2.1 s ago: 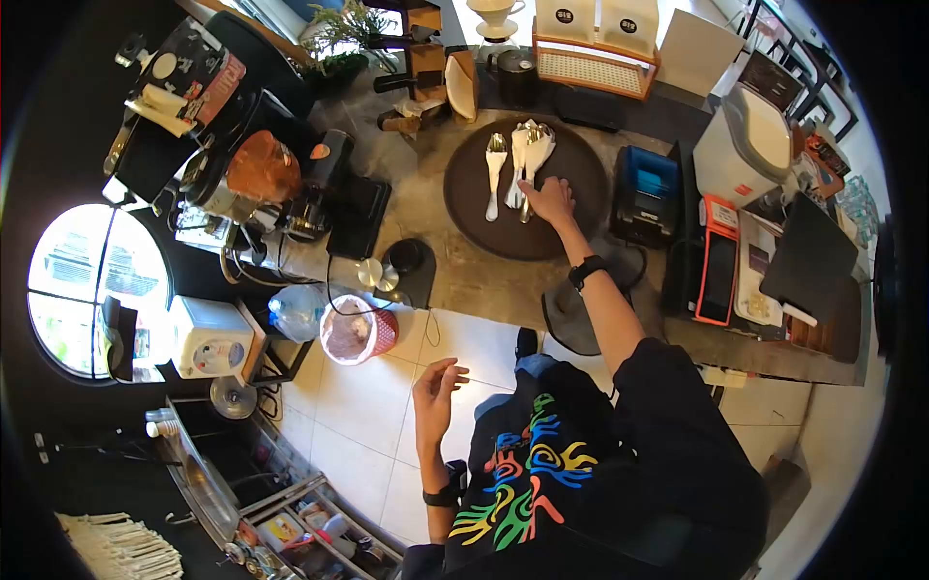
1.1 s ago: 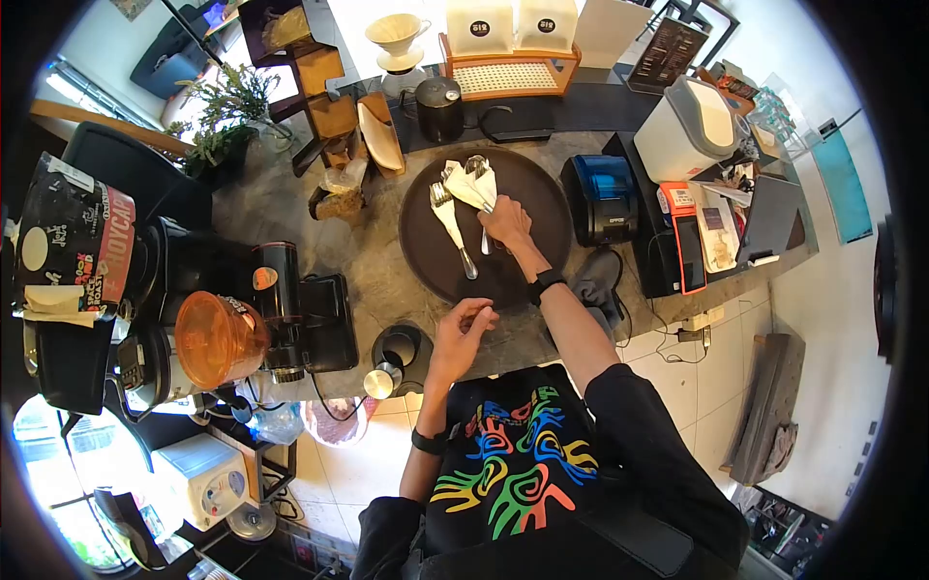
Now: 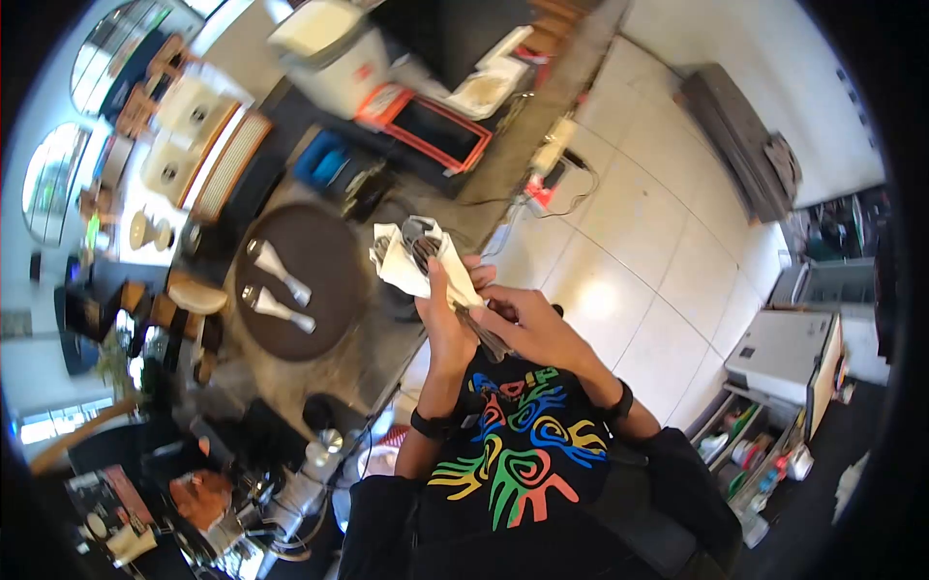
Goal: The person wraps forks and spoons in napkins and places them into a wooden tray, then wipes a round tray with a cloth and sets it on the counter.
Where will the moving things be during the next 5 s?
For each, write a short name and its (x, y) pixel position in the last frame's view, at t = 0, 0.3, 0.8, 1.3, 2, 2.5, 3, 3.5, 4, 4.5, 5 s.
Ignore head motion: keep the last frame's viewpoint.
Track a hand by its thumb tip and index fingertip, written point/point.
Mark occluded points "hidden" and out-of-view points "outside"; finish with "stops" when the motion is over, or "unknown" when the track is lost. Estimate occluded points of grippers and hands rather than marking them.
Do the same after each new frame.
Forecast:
bunch of napkin-wrapped cutlery: (436, 273) (642, 218) (680, 112) (644, 21) outside outside outside outside outside outside outside
left hand: (429, 261)/(465, 259) (634, 211)/(647, 223) (656, 98)/(677, 110) (627, 16)/(642, 21) outside outside outside outside outside outside outside
right hand: (477, 313)/(478, 308) (661, 260)/(654, 262) (711, 161)/(703, 169) (685, 61)/(684, 67) outside outside outside/(591, 1) outside/(592, 2) outside outside outside

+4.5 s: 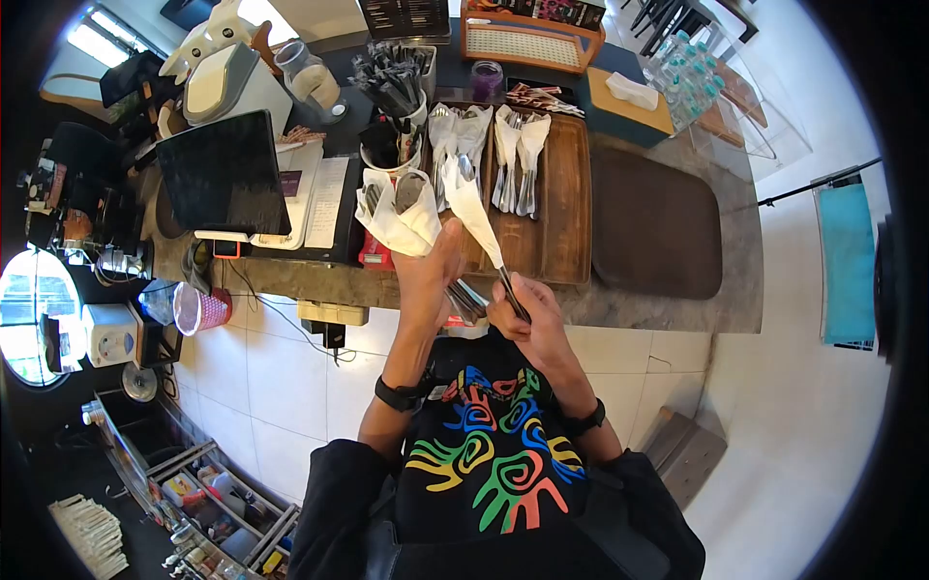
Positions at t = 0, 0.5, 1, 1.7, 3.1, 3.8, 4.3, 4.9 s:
bunch of napkin-wrapped cutlery: (406, 225) (392, 216) (408, 232) (402, 226) (363, 256) (398, 229) (405, 221) (384, 219)
napkin-wrapped fork and spoon: (470, 210) (468, 206) (468, 204) (449, 203) (433, 145) (432, 134) stops
left hand: (453, 223)/(450, 217) (444, 209)/(440, 208) (466, 235)/(457, 237) (451, 224)/(432, 213) (402, 250)/(391, 245) (402, 215)/(422, 203) (403, 207)/(430, 188) (408, 206)/(433, 191)
right hand: (520, 273)/(495, 299) (517, 273)/(492, 300) (491, 277)/(487, 280) (485, 286)/(479, 288) (434, 177)/(441, 189) (450, 272)/(453, 270) (453, 266)/(455, 269) (456, 252)/(452, 261)

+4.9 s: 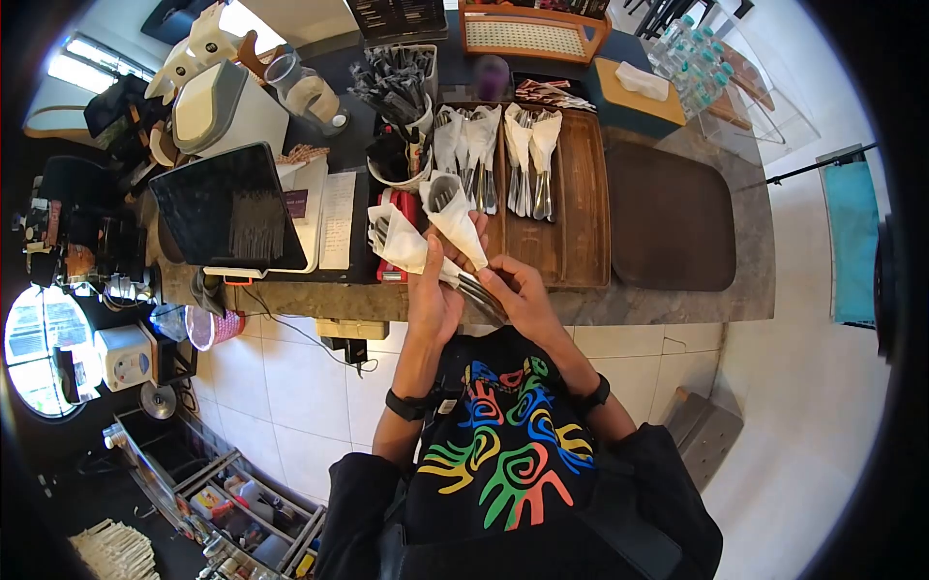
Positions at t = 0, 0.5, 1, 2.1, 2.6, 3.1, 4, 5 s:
bunch of napkin-wrapped cutlery: (405, 246) (410, 245) (400, 247) (388, 250) (389, 243) (386, 235) (399, 244) (408, 258)
napkin-wrapped fork and spoon: (454, 220) (491, 205) (447, 239) (438, 241) (438, 232) (454, 221) (447, 208) (465, 153)
left hand: (430, 233)/(452, 211) (447, 235)/(455, 225) (445, 226)/(443, 219) (433, 225)/(434, 224) (432, 219)/(430, 213) (421, 214)/(425, 213) (443, 235)/(451, 234) (445, 256)/(451, 252)
right hand: (481, 274)/(477, 281) (523, 259)/(510, 264) (513, 297)/(497, 291) (496, 309)/(509, 290) (501, 294)/(492, 303) (516, 288)/(507, 297) (496, 291)/(492, 305) (459, 196)/(461, 206)

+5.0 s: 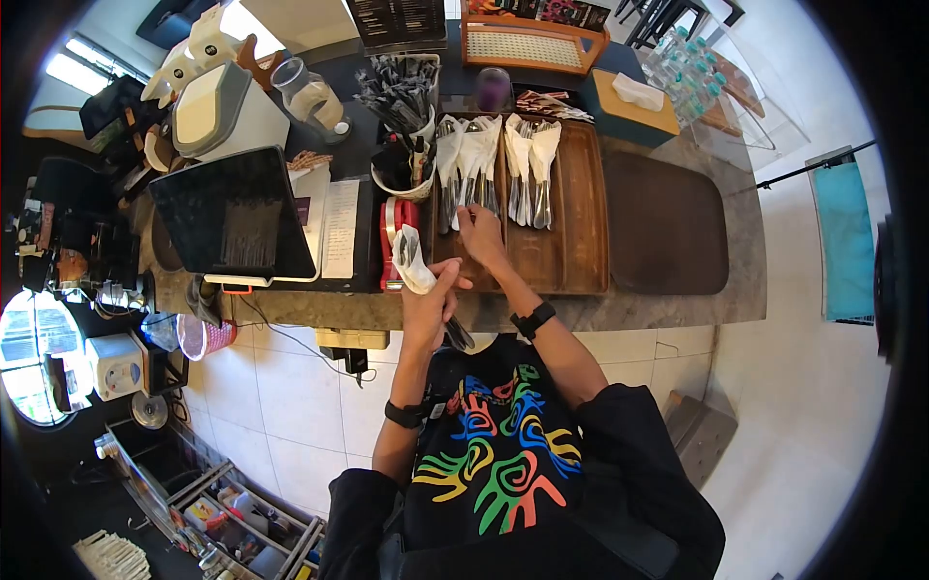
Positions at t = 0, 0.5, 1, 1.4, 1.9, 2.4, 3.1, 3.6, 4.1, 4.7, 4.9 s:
bunch of napkin-wrapped cutlery: (415, 267) (424, 269) (430, 271) (432, 271) (431, 269) (429, 266) (433, 268) (433, 269) (433, 267) (427, 266) (436, 267)
left hand: (452, 265)/(457, 261) (462, 268)/(466, 263) (468, 272)/(474, 267) (469, 274)/(475, 269) unknown
right hand: (462, 205)/(463, 215) (468, 222)/(466, 203) (464, 203)/(476, 205) (464, 191)/(476, 190) (464, 190)/(476, 188) (456, 184)/(474, 181) (471, 190)/(486, 186) (472, 188)/(484, 190) (457, 186)/(475, 187) (479, 188)/(493, 190) (481, 189)/(489, 193)

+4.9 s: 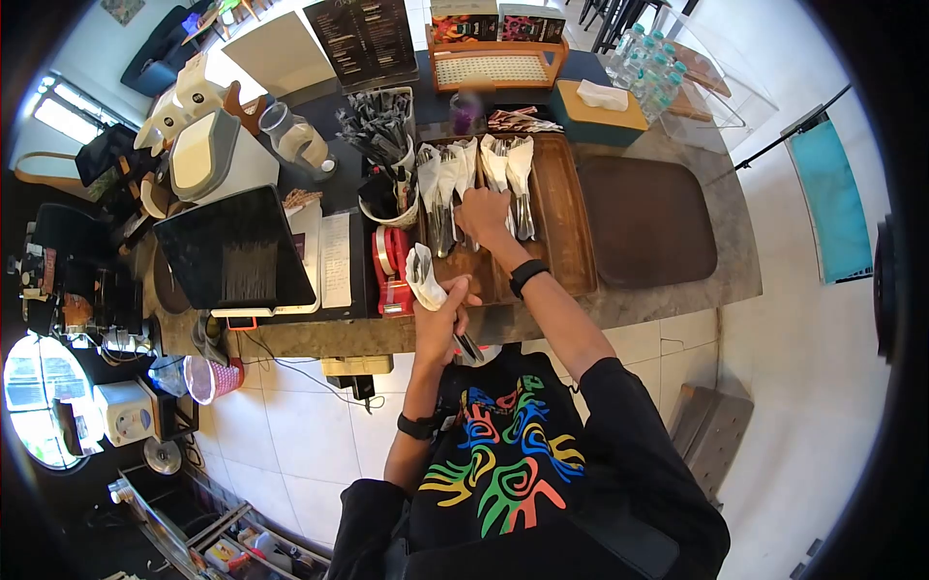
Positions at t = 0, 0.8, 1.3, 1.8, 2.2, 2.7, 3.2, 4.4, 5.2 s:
bunch of napkin-wrapped cutlery: (427, 284) (423, 254) (461, 244) (459, 253) (449, 261) (446, 261) (424, 257) (449, 252) (434, 250)
napkin-wrapped fork and spoon: hidden hidden hidden hidden (482, 235) (486, 231) (475, 254) (510, 173) (510, 173)
left hand: (462, 282)/(466, 278) (453, 247)/(471, 244) (476, 232)/(506, 232) (471, 245)/(506, 240) (467, 249)/(502, 242) (488, 239)/(492, 247) (459, 237)/(453, 245) (479, 243)/(492, 243) (442, 230)/(479, 236)
right hand: (463, 209)/(472, 212) (479, 288)/(483, 303) (509, 302)/(515, 308) (518, 308)/(522, 303) (524, 297)/(531, 291) (530, 297)/(532, 292) (519, 326)/(516, 329) (511, 222)/(515, 222) (481, 315)/(487, 316)

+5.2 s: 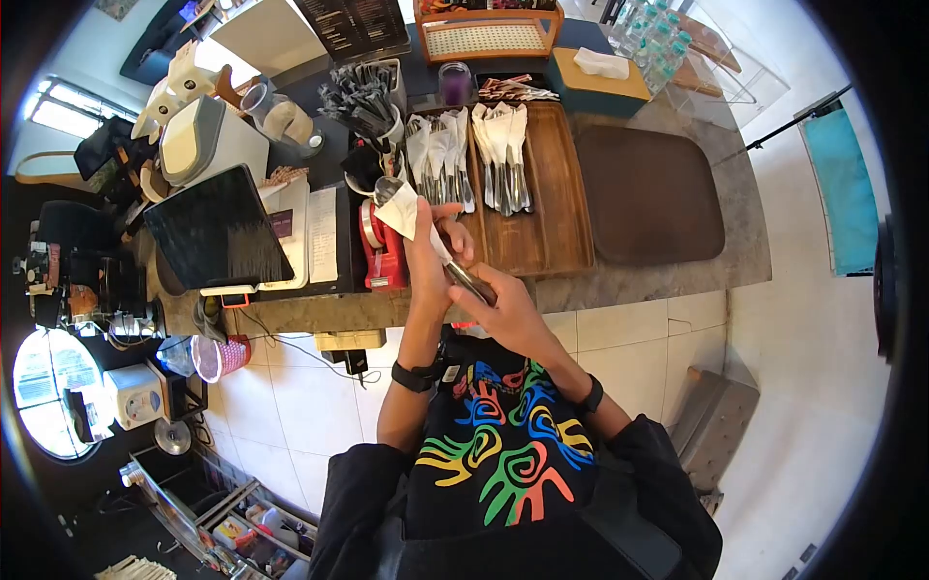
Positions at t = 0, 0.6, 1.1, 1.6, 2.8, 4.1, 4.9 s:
bunch of napkin-wrapped cutlery: (409, 222) (391, 233) (385, 232) (404, 237) (440, 207) (518, 133) (514, 135)
left hand: (417, 201)/(457, 207) (397, 215)/(444, 216) (384, 213)/(431, 211) (372, 199)/(404, 188) (406, 190)/(410, 180) (503, 163)/(494, 169) (505, 170)/(492, 167)
right hand: (459, 290)/(467, 290) (473, 289)/(478, 271) (470, 284)/(471, 298) (483, 286)/(479, 294) (510, 263)/(507, 280) (532, 179)/(525, 190) (514, 190)/(524, 192)

